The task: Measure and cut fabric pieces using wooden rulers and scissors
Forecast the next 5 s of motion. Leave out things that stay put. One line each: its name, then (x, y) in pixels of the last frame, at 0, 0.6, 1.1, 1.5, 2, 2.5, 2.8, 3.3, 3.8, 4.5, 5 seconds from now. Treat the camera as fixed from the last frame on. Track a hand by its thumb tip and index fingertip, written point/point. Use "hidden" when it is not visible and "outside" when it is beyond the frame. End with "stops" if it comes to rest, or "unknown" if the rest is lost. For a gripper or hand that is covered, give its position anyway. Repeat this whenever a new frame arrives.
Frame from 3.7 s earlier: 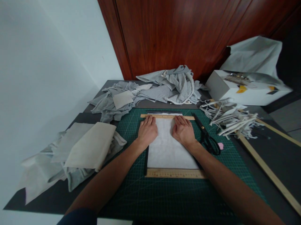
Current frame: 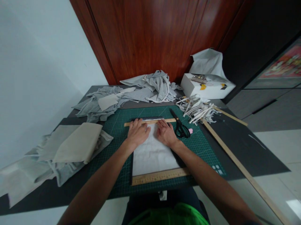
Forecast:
pink tailor's chalk: (191, 131) (190, 131) (190, 131) (189, 132) (190, 133) (188, 124) (148, 117) (133, 121) (133, 121) stops
left hand: (149, 128)/(146, 126) (147, 128)/(148, 126) (147, 129)/(148, 126) (147, 131)/(148, 125) (147, 132)/(148, 125) (148, 133)/(148, 125) (149, 134)/(148, 125) (147, 134)/(147, 125) stops
right hand: (159, 130)/(157, 122) (184, 132)/(181, 125) (190, 130)/(187, 126) (190, 132)/(189, 130) (189, 132)/(190, 132) (188, 123)/(187, 125) (147, 117)/(148, 119) (133, 122)/(133, 122) (133, 122)/(132, 123) stops

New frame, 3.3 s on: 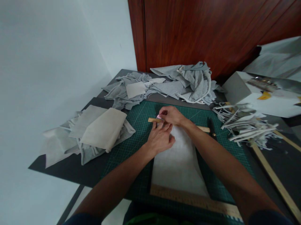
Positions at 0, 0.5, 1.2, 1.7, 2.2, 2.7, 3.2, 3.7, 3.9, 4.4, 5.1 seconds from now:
pink tailor's chalk: (159, 116) (159, 116) (157, 117) (157, 117) (158, 117) (164, 116) (159, 117) (160, 117) (160, 118) (163, 119) (172, 120)
right hand: (159, 117)/(159, 118) (158, 117)/(157, 118) (157, 118)/(156, 119) (159, 117)/(156, 119) (160, 117)/(157, 118) (164, 116)/(164, 116) (162, 117)/(159, 119) (161, 118)/(159, 119) (162, 117)/(160, 119) (166, 118)/(163, 120) (174, 119)/(171, 121)

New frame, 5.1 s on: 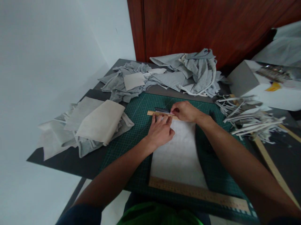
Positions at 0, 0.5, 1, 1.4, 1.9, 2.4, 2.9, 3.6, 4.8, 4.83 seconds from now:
pink tailor's chalk: (172, 112) (172, 112) (178, 114) (183, 115) (192, 115) (199, 117) (190, 115) (206, 114) (210, 117) (210, 117)
left hand: (171, 129)/(172, 118) (172, 129)/(173, 118) (174, 126)/(174, 118) (176, 127)/(178, 118) (182, 126)/(181, 119) (183, 128)/(183, 118) (183, 128)/(183, 118) (184, 128)/(183, 117) (180, 138)/(180, 128) (180, 138)/(180, 128)
right hand: (173, 112)/(170, 114) (175, 112)/(171, 114) (182, 113)/(177, 115) (186, 114)/(182, 116) (193, 114)/(190, 117) (199, 115)/(194, 117) (190, 114)/(186, 116) (203, 113)/(203, 112) (184, 188)/(181, 179) (184, 187)/(180, 179)

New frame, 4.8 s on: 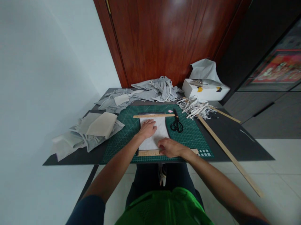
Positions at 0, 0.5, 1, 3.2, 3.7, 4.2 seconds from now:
short narrow wooden ruler: (154, 116) (154, 116) (154, 116) hidden (151, 127) (151, 127)
wide wooden ruler: (168, 153) (175, 139) hidden (195, 129) stops
black scissors: (177, 121) (177, 121) (177, 121) (164, 130) (164, 129) (166, 132)
white fabric piece with dark edge: (154, 135) (156, 131) (154, 129) hidden (139, 125) (138, 126)
right hand: (161, 154)/(159, 150) (169, 138)/(168, 139) unknown

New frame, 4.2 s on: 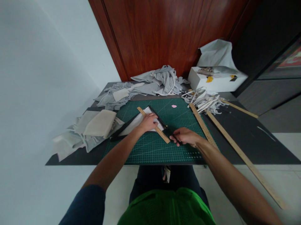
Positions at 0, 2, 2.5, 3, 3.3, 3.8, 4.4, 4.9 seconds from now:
short narrow wooden ruler: (153, 124) hidden (149, 117) (157, 119) stops
black scissors: (169, 131) (186, 123) (181, 122) (171, 129) (163, 133) (157, 142) (158, 157) (157, 157)
white fabric piece with dark edge: (139, 123) hidden (159, 117) (164, 118) (163, 119) stops
right hand: (169, 140)/(173, 140) (188, 127)/(188, 132) (183, 126)/(183, 130) (172, 132)/(173, 137) (163, 137)/(165, 142) (156, 151)/(159, 153) (160, 166)/(161, 171) (160, 167)/(161, 173)

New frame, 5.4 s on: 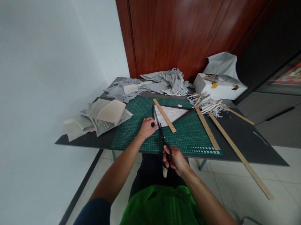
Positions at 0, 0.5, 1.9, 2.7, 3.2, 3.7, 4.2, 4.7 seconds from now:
black scissors: (163, 137) (163, 137) (162, 133) (161, 130) (161, 128) (160, 126) (159, 122) (158, 120)
left hand: (155, 125)/(157, 125) (155, 126)/(157, 125) (154, 126)/(156, 125) (154, 126)/(156, 125) (154, 126)/(156, 125) (154, 116)/(156, 116) (153, 113)/(155, 111) (153, 113)/(155, 112)
right hand: (163, 145)/(163, 153) (164, 146)/(165, 154) (162, 139)/(163, 145) (161, 136)/(162, 142) (160, 133)/(161, 138) (160, 130)/(160, 135) (159, 127)/(159, 132) (158, 125)/(158, 129)

